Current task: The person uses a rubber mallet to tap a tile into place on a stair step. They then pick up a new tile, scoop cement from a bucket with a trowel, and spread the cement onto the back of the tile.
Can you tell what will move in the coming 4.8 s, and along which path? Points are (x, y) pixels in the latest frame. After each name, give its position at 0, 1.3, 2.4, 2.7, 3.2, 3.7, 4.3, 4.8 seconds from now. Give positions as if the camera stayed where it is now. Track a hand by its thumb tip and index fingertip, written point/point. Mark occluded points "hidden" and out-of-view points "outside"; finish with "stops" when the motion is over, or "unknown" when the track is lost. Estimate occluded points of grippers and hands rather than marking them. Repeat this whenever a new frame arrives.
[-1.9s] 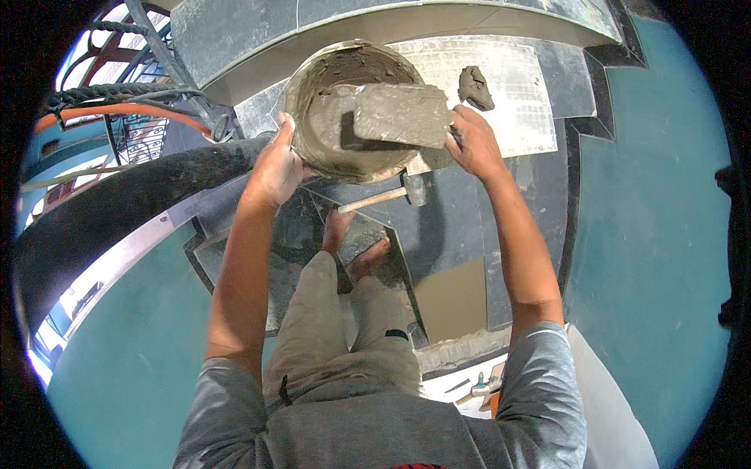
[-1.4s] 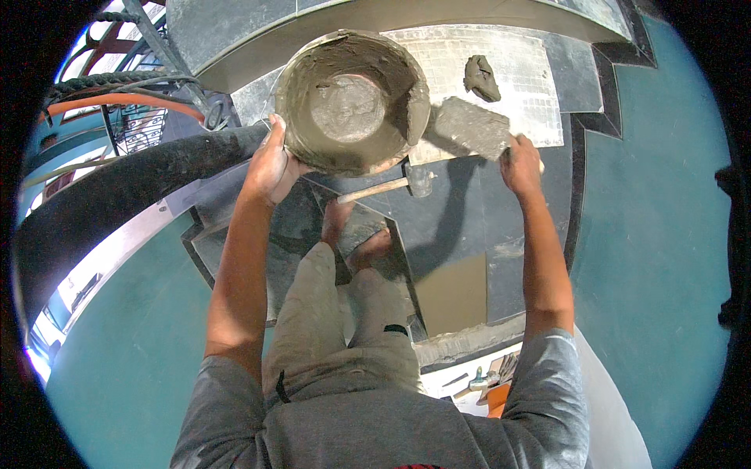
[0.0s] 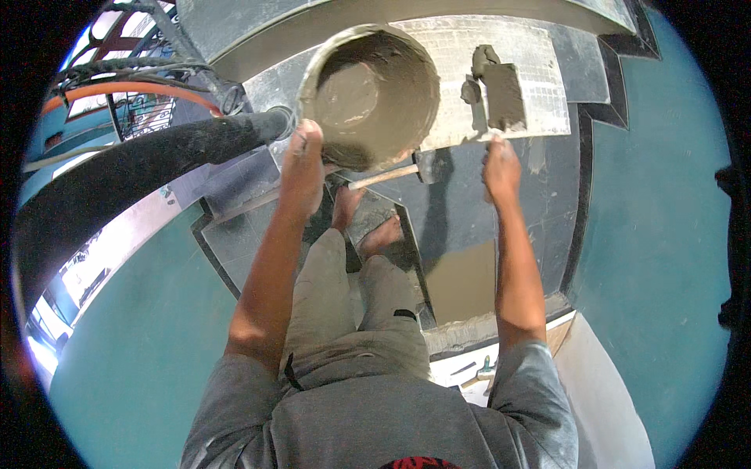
cement-coated bucket: (368, 98) (380, 117) (366, 109) (368, 109) (370, 110) (397, 105) (372, 101) (369, 96)
wooden-handled trowel: (505, 103) (380, 167) (472, 97) (417, 113) (469, 141) (449, 164) (511, 84) (501, 95)
left hand: (314, 127)/(325, 126) (316, 145)/(332, 148) (291, 127)/(323, 126) (292, 112)/(321, 115) (298, 109)/(321, 115) (340, 109)/(350, 111) (310, 119)/(323, 117) (331, 150)/(325, 141)
right hand: (495, 136)/(491, 151) (383, 164)/(380, 185) (450, 176)/(465, 159) (453, 147)/(461, 133) (493, 164)/(497, 151) (487, 201)/(495, 197) (508, 130)/(512, 131) (492, 134)/(480, 146)

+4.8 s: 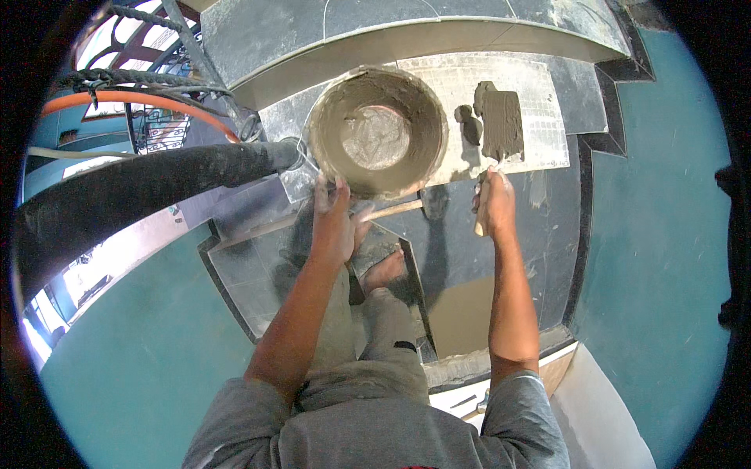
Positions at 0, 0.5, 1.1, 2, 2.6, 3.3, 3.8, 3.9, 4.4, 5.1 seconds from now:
cement-coated bucket: (377, 132) (383, 118) (389, 127) (392, 130) (398, 134) (398, 132) (410, 137) (407, 140) (403, 138) (400, 149)
wooden-handled trowel: (501, 131) (444, 140) (401, 106) (373, 143) (395, 117) (407, 131) (440, 118) (442, 111) (417, 120) (416, 141)
left hand: (340, 182)/(335, 174) (348, 96)/(350, 89) (369, 105)/(364, 96) (359, 103)/(361, 88) (383, 102)/(382, 89) (377, 100)/(376, 87) (402, 109)/(396, 94) (404, 117)/(398, 101) (385, 118)/(376, 101) (380, 143)/(378, 122)
right hand: (492, 170)/(481, 182) (481, 183)/(489, 165) (447, 131)/(433, 107) (391, 187)/(394, 177) (425, 153)/(421, 134) (433, 169)/(432, 152) (467, 157)/(470, 152) (460, 156)/(463, 150) (430, 164)/(434, 147) (417, 175)/(423, 177)

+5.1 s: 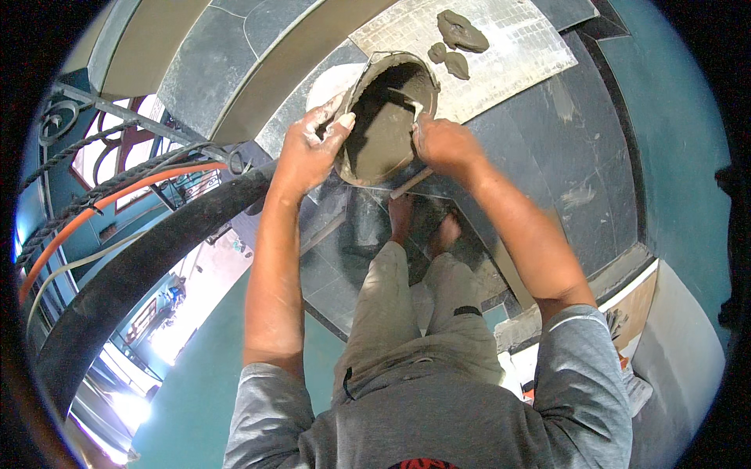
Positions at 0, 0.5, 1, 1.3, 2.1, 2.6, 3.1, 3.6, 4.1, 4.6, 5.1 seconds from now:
cement-coated bucket: (375, 116) (380, 119) (353, 104) (346, 106) (348, 110) (363, 106) (354, 106) (342, 102) (343, 109) (345, 110) (349, 109)
wooden-handled trowel: (402, 101) (383, 143) (473, 73) (480, 78) (431, 117) (439, 161) (486, 59) (449, 113) (427, 100) (428, 45) (499, 45)
left hand: (350, 121)/(344, 103) (358, 127)/(350, 107) (294, 115)/(289, 98) (282, 121)/(277, 106) (281, 123)/(277, 113) (302, 119)/(294, 108) (289, 119)/(287, 106) (277, 129)/(284, 118) (278, 136)/(284, 124) (282, 135)/(285, 124) (285, 118)/(275, 105)
right hand: (417, 132)/(427, 132) (405, 157)/(403, 172) (469, 155)/(468, 149) (477, 124)/(489, 118) (468, 115)/(460, 100) (481, 195)/(488, 181) (502, 105)/(510, 95) (479, 138)/(485, 132) (466, 121)/(470, 105) (465, 68)/(469, 55) (507, 82)/(514, 89)

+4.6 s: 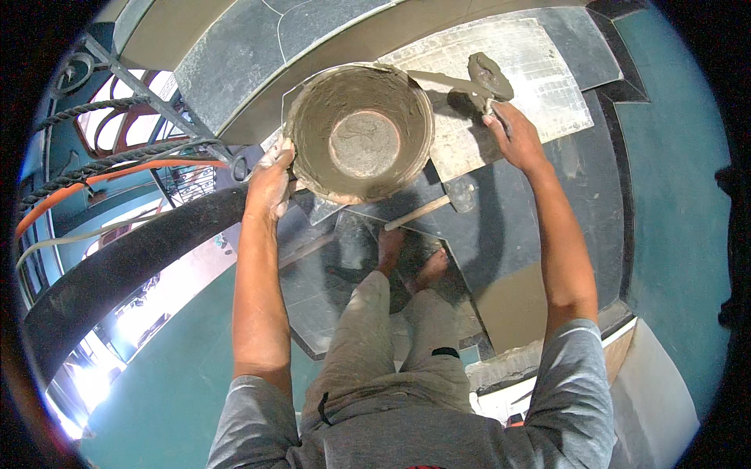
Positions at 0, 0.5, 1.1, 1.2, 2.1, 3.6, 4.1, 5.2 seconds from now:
cement-coated bucket: (358, 134) (363, 134) (360, 131) (360, 131) (358, 136) (380, 139) (379, 145) (361, 125)
wooden-handled trowel: (455, 84) (525, 97) (529, 139) (532, 135) (451, 122) (388, 101) (416, 101) (416, 146)
left hand: (292, 148)/(296, 136) (298, 131)/(290, 115) (336, 212)/(324, 211) (341, 203)/(354, 198) (318, 159)/(302, 142) (342, 137)/(335, 122) (348, 142)/(340, 122) (299, 102)/(297, 88)
right hand: (487, 116)/(493, 102) (524, 137)/(529, 143) (527, 181)/(515, 189) (531, 183)/(518, 185) (478, 204)/(469, 202) (438, 138)/(421, 107) (440, 147)/(448, 137) (473, 149)/(464, 140)

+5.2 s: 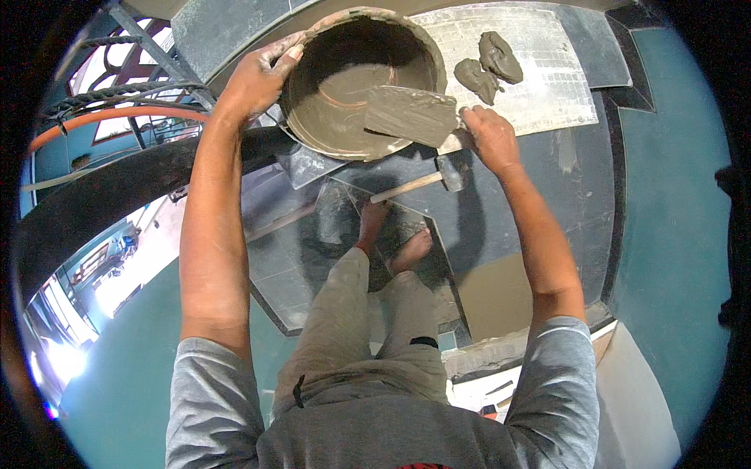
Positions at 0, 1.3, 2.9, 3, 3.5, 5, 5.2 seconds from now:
cement-coated bucket: (361, 84) (360, 79) (361, 101) (363, 98) (368, 117) (400, 110) (409, 115)
wooden-handled trowel: (415, 116) (498, 116) (436, 113) (431, 77) (546, 33) (482, 107) (486, 110)
left hand: (299, 52)/(298, 40) (290, 55)/(288, 45) (289, 90)/(290, 84) (293, 86)/(293, 79) (299, 95)/(298, 90) (352, 81)/(346, 71) (369, 94)/(360, 82)
right hand: (475, 126)/(467, 115) (509, 170)/(517, 167) (474, 134)/(484, 126) (474, 98)/(484, 91) (523, 85)/(522, 90) (522, 151)/(532, 179) (512, 143)/(533, 164)

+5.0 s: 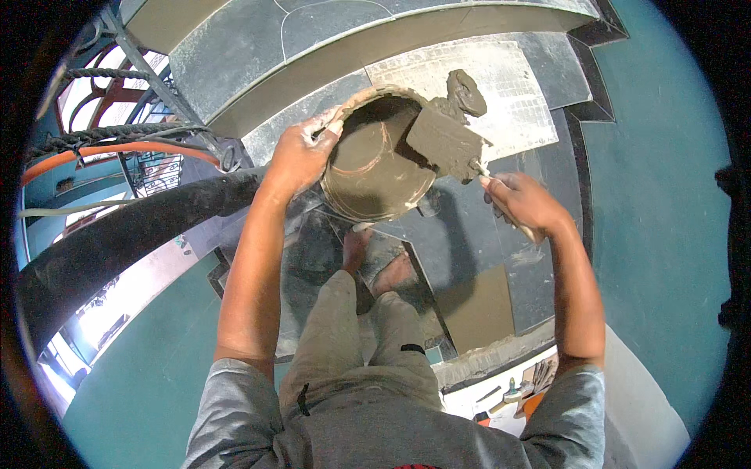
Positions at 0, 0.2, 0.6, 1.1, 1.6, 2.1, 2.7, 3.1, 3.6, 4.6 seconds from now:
cement-coated bucket: (380, 152) (388, 156) (389, 161) (376, 153) (365, 150) (355, 148) (357, 151) (364, 156) outside outside
wooden-handled trowel: (449, 145) (454, 147) (450, 135) (537, 105) (476, 123) (459, 159) (447, 148) (475, 137) (505, 177) (479, 130)
left hand: (339, 129)/(333, 117) (354, 140)/(345, 128) (365, 149)/(361, 131) (328, 135)/(321, 123) (299, 136)/(297, 125) (290, 134)/(288, 129) (292, 150)/(293, 145) (313, 158)/(309, 144) (224, 38)/(208, 32) (421, 21)/(412, 0)
right hand: (484, 181)/(495, 203) (476, 175)/(496, 190) (482, 166)/(501, 174) (529, 176)/(541, 180) (462, 169)/(472, 165) (477, 182)/(480, 168) (476, 185)/(487, 185) (476, 167)/(480, 174) (481, 213)/(480, 219) (473, 158)/(477, 168)

